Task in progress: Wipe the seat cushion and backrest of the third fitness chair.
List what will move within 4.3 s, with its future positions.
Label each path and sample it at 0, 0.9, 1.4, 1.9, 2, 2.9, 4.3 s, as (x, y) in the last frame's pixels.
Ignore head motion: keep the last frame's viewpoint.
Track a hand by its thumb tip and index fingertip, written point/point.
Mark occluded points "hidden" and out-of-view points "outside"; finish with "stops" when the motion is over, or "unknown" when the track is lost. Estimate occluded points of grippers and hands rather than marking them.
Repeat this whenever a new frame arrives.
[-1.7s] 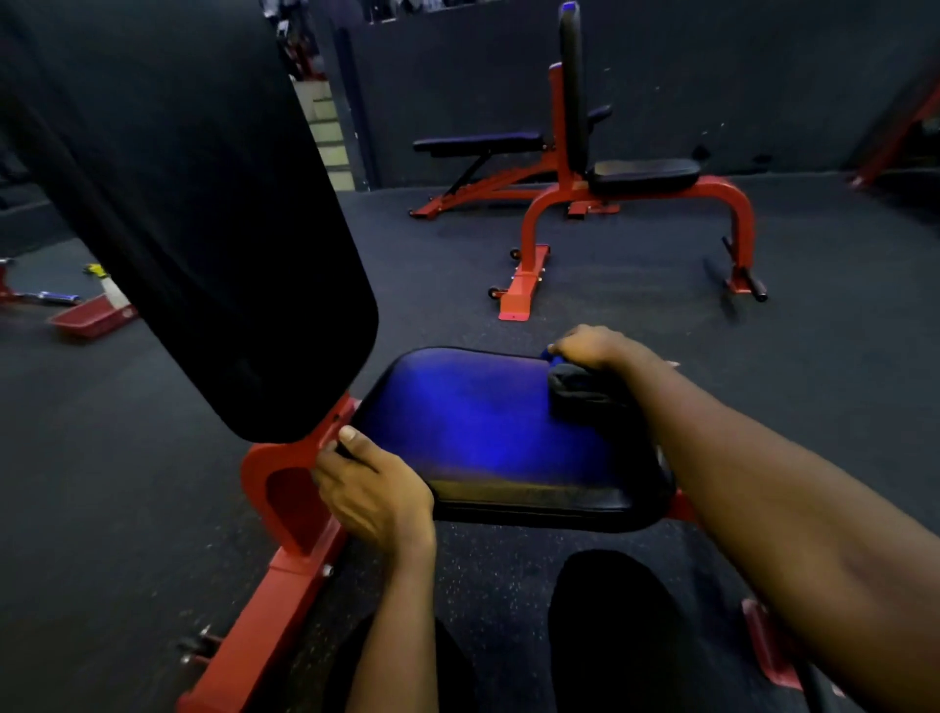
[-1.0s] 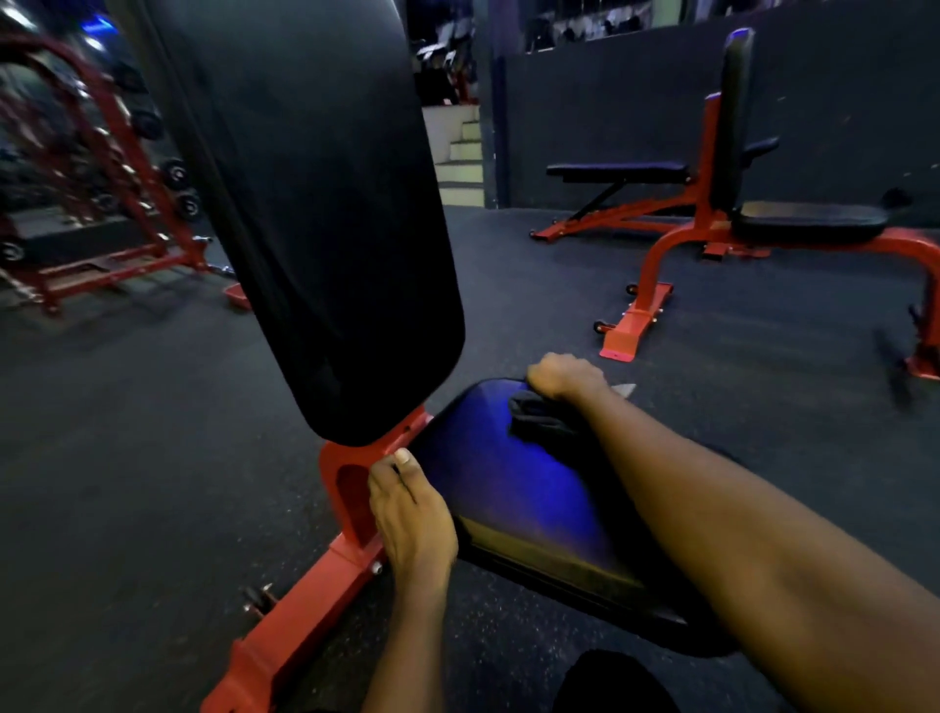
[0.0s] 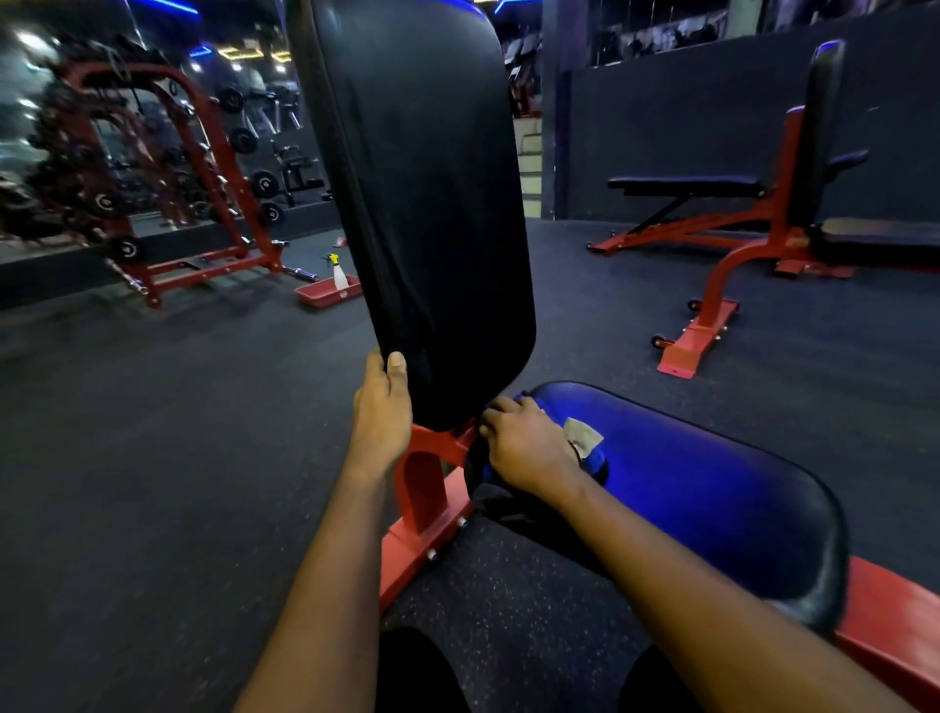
blue microfiber cloth: (543, 463) (424, 272) (401, 321) (408, 329) (391, 229) (428, 398) hidden
left hand: (396, 352)/(402, 348) (328, 215)/(349, 206) (318, 211)/(348, 198) (315, 213)/(344, 198) (318, 216)/(347, 201) (361, 264)/(354, 233) outside
right hand: (487, 426)/(487, 437) (425, 265)/(435, 193) (392, 308)/(385, 241) (397, 316)/(394, 252) (390, 212)/(390, 140) (448, 363)/(471, 323) unknown

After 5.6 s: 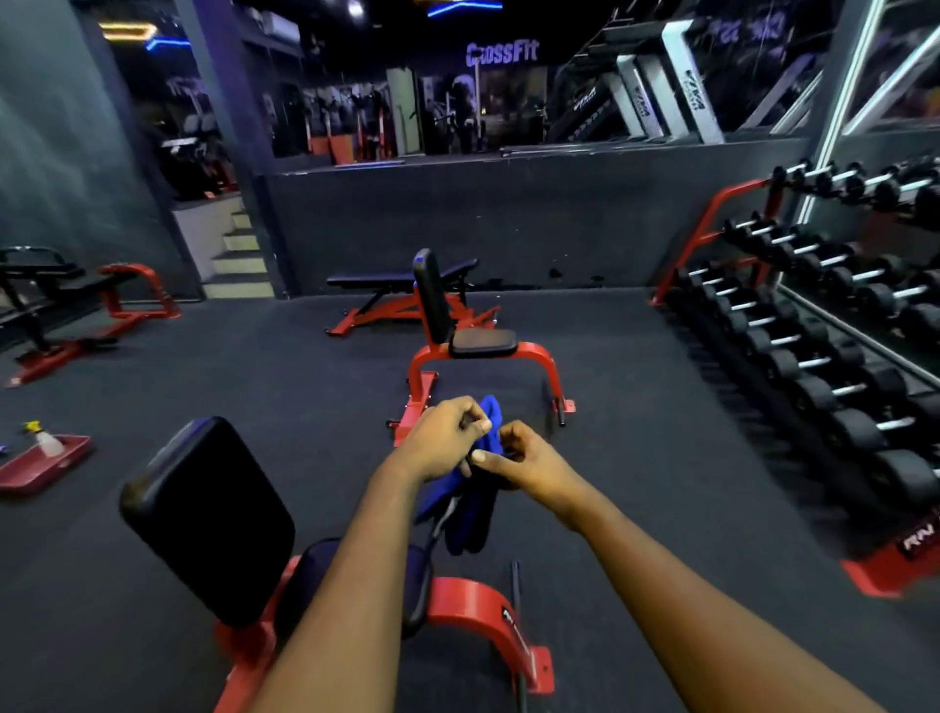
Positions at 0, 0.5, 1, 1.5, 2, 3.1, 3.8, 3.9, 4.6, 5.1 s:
blue microfiber cloth: (470, 482) (530, 441) (533, 355) (606, 329) (610, 292) (543, 263) (497, 288) (498, 296) (500, 340) (503, 338)
left hand: (486, 421)/(481, 430) (444, 387)/(448, 377) (446, 305)/(452, 314) (543, 299)/(539, 305) (545, 260)/(551, 269) (529, 261)/(531, 259) (488, 272)/(485, 273) (490, 281)/(487, 282) (517, 338)/(510, 329) (518, 334)/(519, 328)
right hand: (472, 458)/(487, 454) (599, 411)/(610, 408) (606, 324)/(598, 339) (666, 293)/(662, 307) (661, 258)/(659, 270) (551, 251)/(549, 244) (504, 286)/(504, 290) (505, 293)/(506, 297) (526, 342)/(528, 344) (527, 340)/(528, 343)

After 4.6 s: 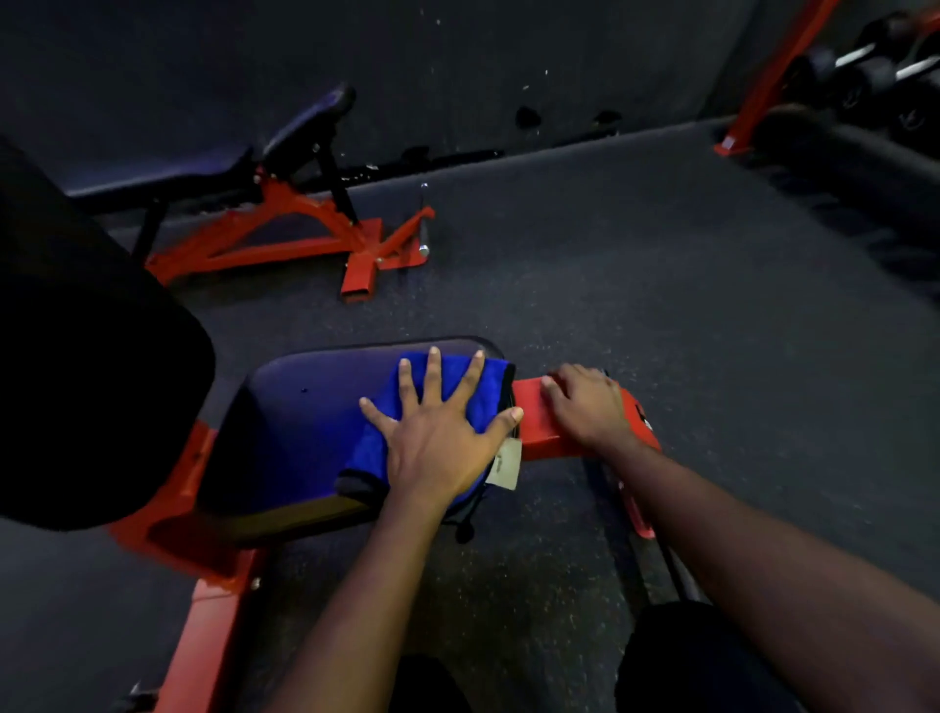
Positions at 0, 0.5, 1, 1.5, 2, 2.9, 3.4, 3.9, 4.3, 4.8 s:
blue microfiber cloth: (433, 426) (448, 392) (450, 387) (440, 396) (437, 396) (422, 369) (411, 411) (444, 415) (432, 458) (401, 385)
left hand: (517, 410)/(476, 353) (516, 370)/(510, 332) (516, 368)/(510, 335) (501, 375)/(491, 338) (498, 373)/(489, 338) (464, 354)/(467, 331) (460, 380)/(447, 347) (507, 378)/(491, 342) (496, 428)/(481, 384) (445, 352)/(425, 327)

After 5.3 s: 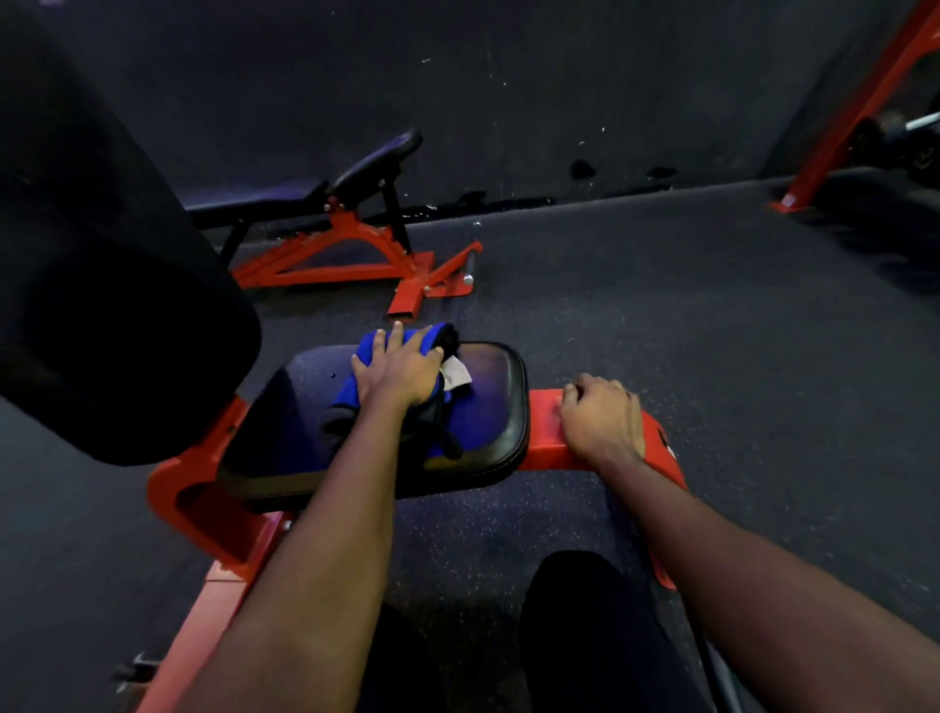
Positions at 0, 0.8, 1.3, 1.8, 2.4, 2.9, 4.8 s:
blue microfiber cloth: (398, 379) (383, 372) (369, 380) (394, 439) (384, 431) (341, 441) (383, 361)
left hand: (436, 351)/(422, 328) (423, 343)/(412, 326) (406, 348)/(392, 328) (433, 380)/(398, 364) (203, 494)/(206, 476) (60, 476)/(58, 452) unknown
right hand: (574, 384)/(577, 394) (550, 381)/(553, 397) (548, 381)/(551, 398) (545, 387)/(545, 399) (312, 460)/(309, 406) (292, 488)/(260, 451) (342, 350)/(349, 341)

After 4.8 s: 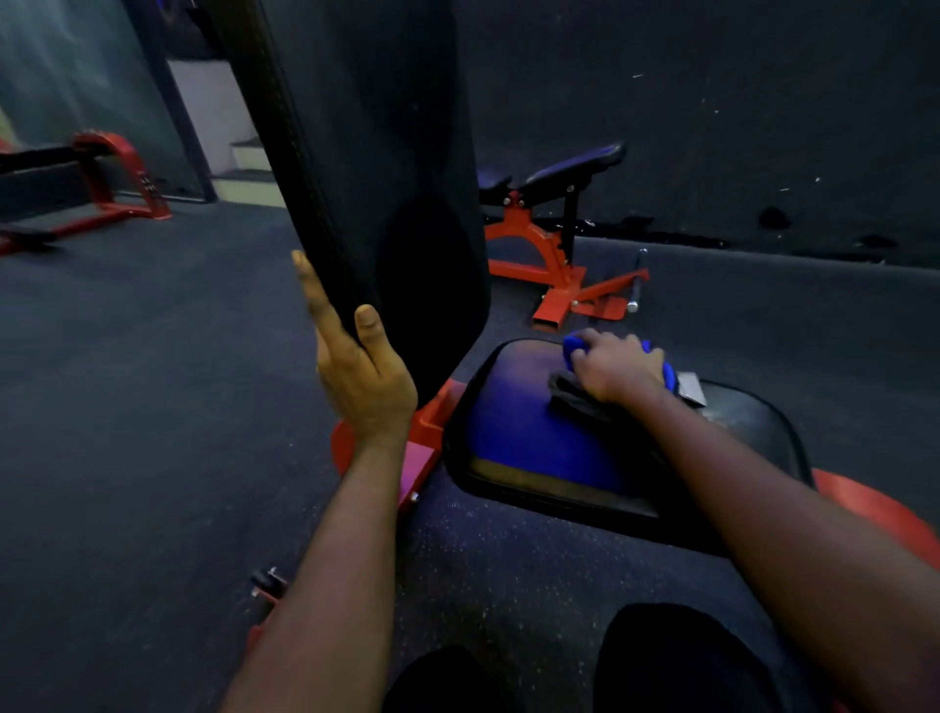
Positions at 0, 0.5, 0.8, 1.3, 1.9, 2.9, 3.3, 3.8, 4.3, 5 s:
blue microfiber cloth: (617, 378) (567, 361) (524, 408) (663, 400) (572, 398) (758, 454) (781, 472) (773, 474) (762, 427) (694, 389)
right hand: (581, 354)/(579, 346) (538, 345)/(532, 341) (487, 417)/(456, 390) (625, 377)/(610, 351) (545, 385)/(524, 359) (721, 436)/(707, 398) (797, 452)/(796, 418) (779, 447)/(786, 410) (747, 403)/(735, 382) (663, 350)/(675, 360)

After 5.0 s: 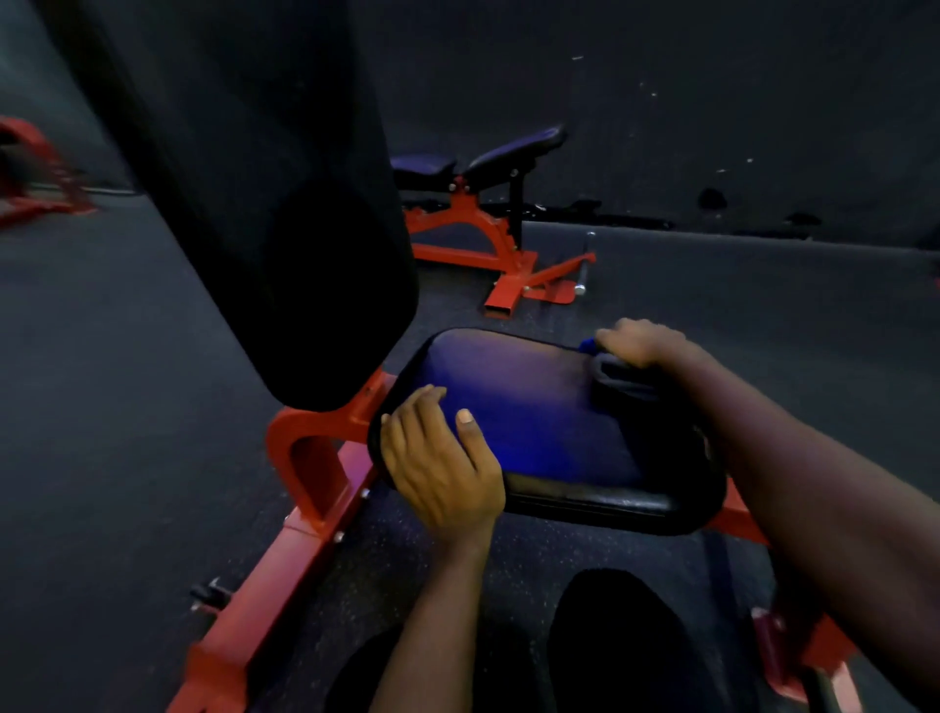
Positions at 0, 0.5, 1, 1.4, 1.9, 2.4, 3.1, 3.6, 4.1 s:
blue microfiber cloth: (624, 370) (521, 354) (463, 350) (440, 391) (432, 446) (459, 464) (566, 488) (680, 428) (579, 412)
left hand: (456, 410)/(446, 391) (358, 394)/(334, 375) (253, 292)/(184, 255) (256, 288)/(177, 246) (261, 288)/(176, 244) (264, 286)/(189, 248) (255, 291)/(187, 254) stops
right hand: (593, 333)/(608, 343) (494, 333)/(483, 314) (433, 329)/(430, 332) (392, 376)/(393, 382) (357, 470)/(345, 444) (393, 476)/(404, 438) (511, 452)/(527, 431) (645, 381)/(651, 374) (533, 390)/(524, 369)

